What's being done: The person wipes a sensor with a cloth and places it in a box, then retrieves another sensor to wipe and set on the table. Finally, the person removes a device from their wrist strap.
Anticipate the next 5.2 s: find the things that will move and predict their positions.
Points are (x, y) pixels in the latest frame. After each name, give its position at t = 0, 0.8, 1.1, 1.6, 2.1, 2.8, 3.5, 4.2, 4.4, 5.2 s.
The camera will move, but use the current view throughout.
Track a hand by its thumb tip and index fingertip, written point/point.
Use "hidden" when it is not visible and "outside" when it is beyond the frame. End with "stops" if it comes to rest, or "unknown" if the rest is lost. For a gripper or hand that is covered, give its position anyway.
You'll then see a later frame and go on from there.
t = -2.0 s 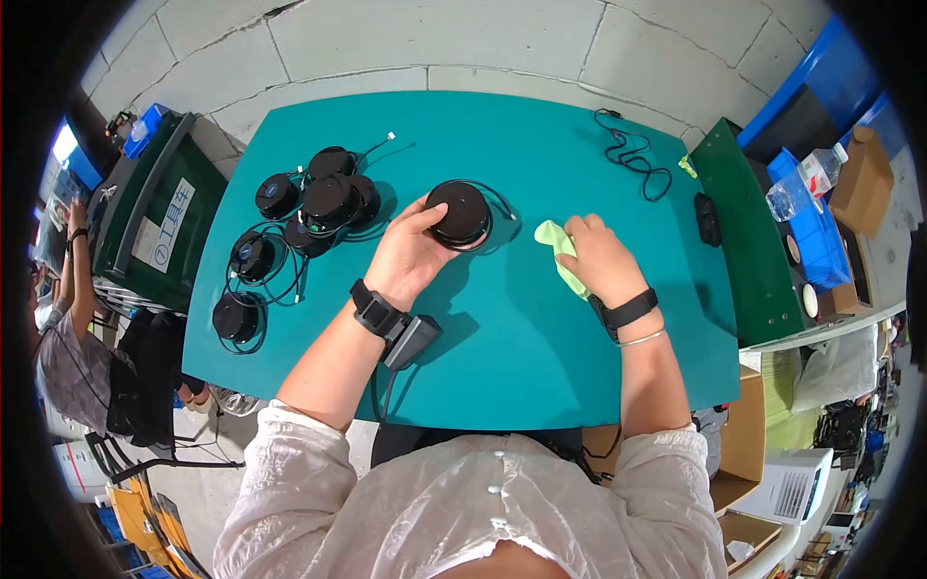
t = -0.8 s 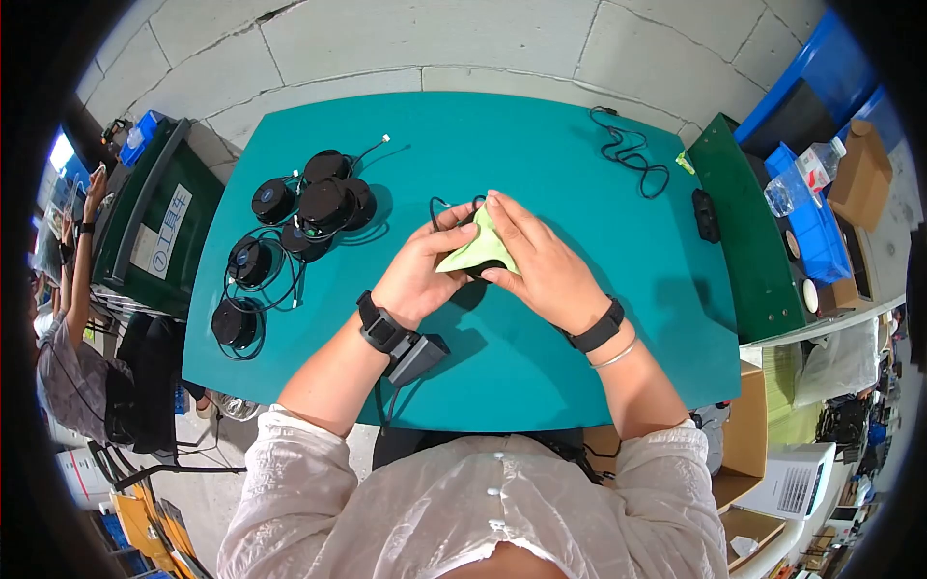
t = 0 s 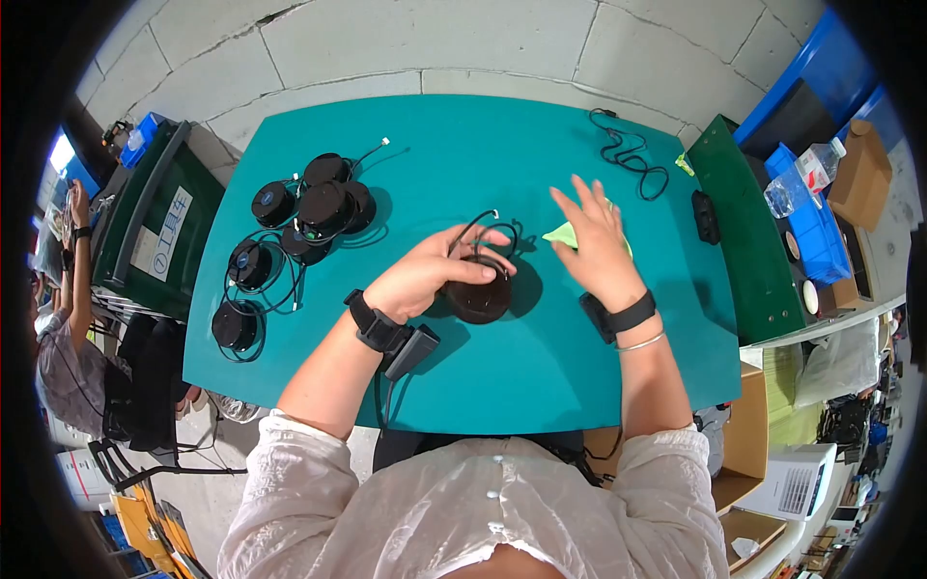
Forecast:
round black sensor with cable: (479, 289) (487, 279) (489, 272) (485, 244) (497, 226) (390, 283) (289, 295) hidden hidden hidden
light green cloth: (568, 236) (602, 232) stops
left hand: (490, 272)/(502, 232) (497, 272)/(507, 238) (495, 257)/(502, 231) (470, 223)/(466, 208) (477, 229)/(467, 207) (387, 276)/(388, 250) (279, 285)/(256, 261) (429, 305)/(431, 294) (443, 305)/(441, 292) (397, 353)/(391, 339)
right hand: (569, 236)/(561, 193) (517, 241)/(517, 231) (528, 235)/(532, 227) (524, 236)/(521, 220) (519, 225)/(514, 190) (559, 240)/(540, 208) (754, 388)/(754, 367) (683, 478)/(684, 476) (680, 473)/(686, 475) (673, 468)/(693, 467)

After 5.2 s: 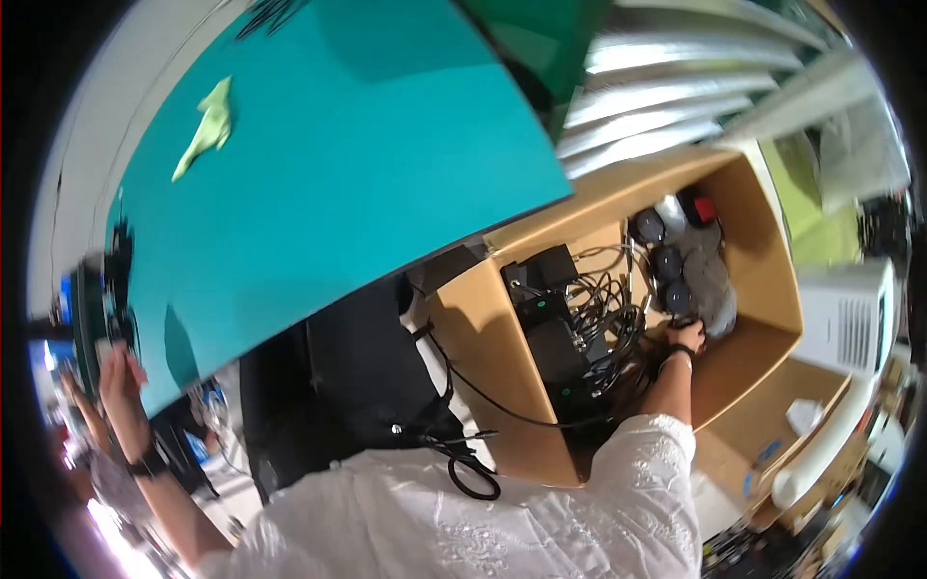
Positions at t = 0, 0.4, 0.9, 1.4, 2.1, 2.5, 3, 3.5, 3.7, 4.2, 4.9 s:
round black sensor with cable: (684, 321) (726, 316) (131, 476) (115, 245) (109, 257) (113, 254) (114, 259) (107, 267) (106, 268) (94, 273) (88, 276)
left hand: (116, 352)/(123, 341) (104, 329)/(113, 314) (93, 307)/(106, 291) (105, 247)/(124, 217) (102, 261)/(122, 226) (102, 258)/(130, 224) (103, 255)/(127, 230) (97, 262)/(120, 237) (91, 266)/(119, 236) (78, 278)/(99, 244) (75, 301)/(103, 242)
right hand: (665, 329)/(696, 321) (717, 302)/(734, 302) unknown

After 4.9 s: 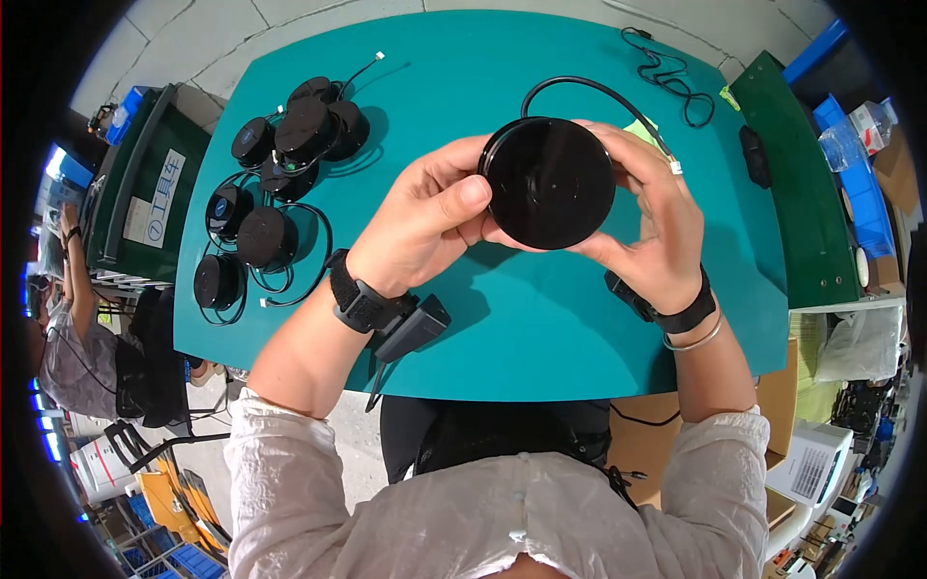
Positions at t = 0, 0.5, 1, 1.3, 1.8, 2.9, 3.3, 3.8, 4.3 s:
round black sensor with cable: (547, 184) (543, 186) (538, 219) (539, 205) (563, 160) (513, 137) (512, 153) (507, 144) (564, 179)
left hand: (480, 181)/(530, 143) (466, 178)/(520, 141) (501, 162)/(526, 139) (493, 165)/(503, 127) (523, 219)/(514, 119) (433, 144)/(473, 85) (422, 133)/(480, 87) (412, 127)/(476, 90) (529, 225)/(521, 108)
right hand: (557, 241)/(583, 127) (560, 247)/(594, 136) (658, 169)/(596, 125) (573, 222)/(562, 142) (582, 216)/(622, 144) (589, 234)/(554, 197) (570, 257)/(537, 221) (584, 257)/(544, 217) (575, 199)/(583, 132)

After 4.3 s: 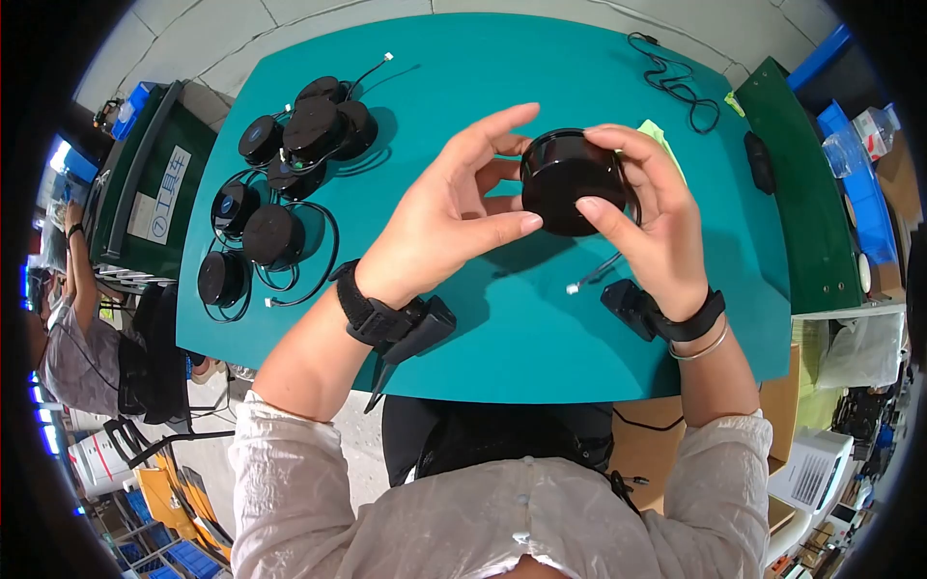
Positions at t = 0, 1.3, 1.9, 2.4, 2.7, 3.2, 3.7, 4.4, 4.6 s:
round black sensor with cable: (574, 182) (580, 193) (581, 171) (594, 181) (584, 188) stops
left hand: (539, 227)/(532, 111) (544, 242)/(537, 122) (538, 241)/(510, 88) (537, 231)/(511, 88) (547, 255)/(540, 105) (547, 249)/(524, 98) (553, 261)/(536, 100) (550, 256)/(532, 97) (547, 253)/(529, 100)
right hand: (584, 202)/(593, 136) (645, 184)/(614, 114) (608, 239)/(633, 110) (651, 227)/(653, 109) (660, 213)/(624, 109) (593, 261)/(611, 108) (609, 262)/(617, 108) (601, 265)/(617, 115) (600, 266)/(618, 115)

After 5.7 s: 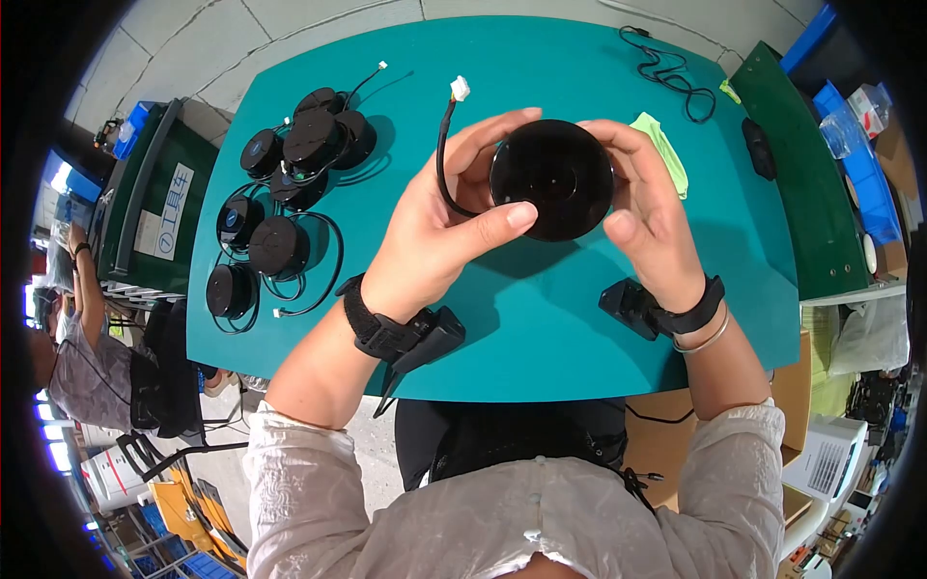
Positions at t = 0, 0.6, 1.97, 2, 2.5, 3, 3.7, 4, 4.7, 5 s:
round black sensor with cable: (552, 179) (555, 186) (552, 177) (552, 178) (553, 179) (520, 167) (549, 165) (527, 151) (536, 168) (529, 190)
left hand: (541, 219)/(521, 113) (546, 234)/(529, 118) (527, 214)/(518, 110) (526, 215)/(518, 111) (519, 212)/(515, 112) (490, 155)/(475, 99) (531, 200)/(517, 125) (497, 151)/(488, 102) (520, 190)/(515, 128) (521, 188)/(513, 157)
right hand: (587, 229)/(585, 124) (595, 215)/(584, 133) (589, 205)/(578, 129) (589, 208)/(577, 129) unknown

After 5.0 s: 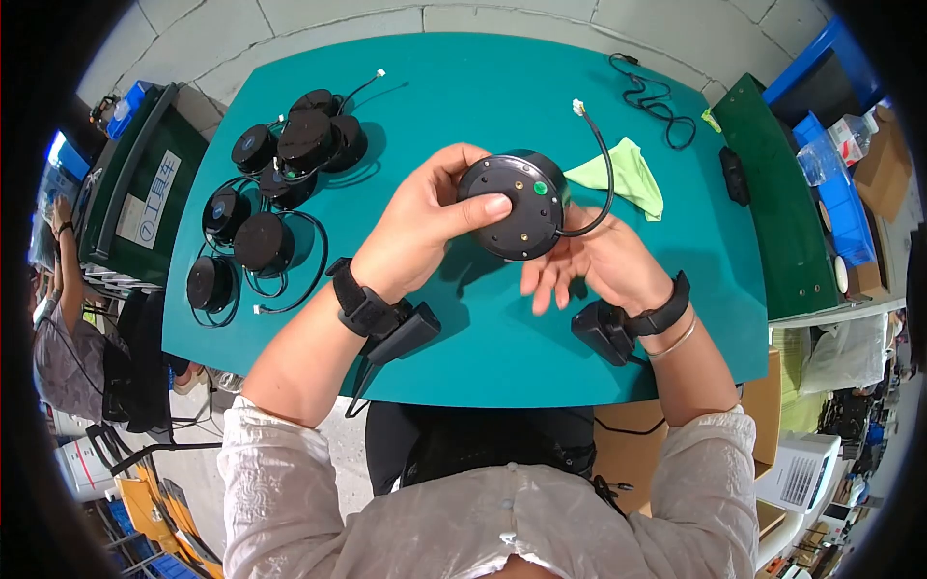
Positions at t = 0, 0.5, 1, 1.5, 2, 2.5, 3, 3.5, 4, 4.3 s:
light green cloth: (624, 175) (624, 175) (624, 175) (624, 175) (613, 198) (473, 189) (468, 188) (563, 182) (561, 208) (556, 211)
round black sensor with cable: (514, 204) (526, 187) (536, 171) (479, 161) (489, 170) (485, 237) (493, 222) (519, 223) (488, 183) (485, 180)
left hand: (508, 201)/(501, 172) (500, 181)/(493, 161) (486, 164)/(502, 154) (422, 128)/(514, 134) (424, 125)/(519, 128) (439, 185)/(499, 177) (442, 154)/(507, 173) (473, 161)/(554, 206) (415, 121)/(528, 135) (411, 119)/(525, 131)
right hand: (563, 199)/(518, 233) (564, 193)/(540, 176) (572, 185)/(550, 161) (596, 194)/(577, 147) (617, 201)/(612, 178) (484, 280)/(458, 193) (491, 272)/(502, 149) (598, 174)/(560, 158) (607, 158)/(559, 151) (606, 162)/(557, 159)

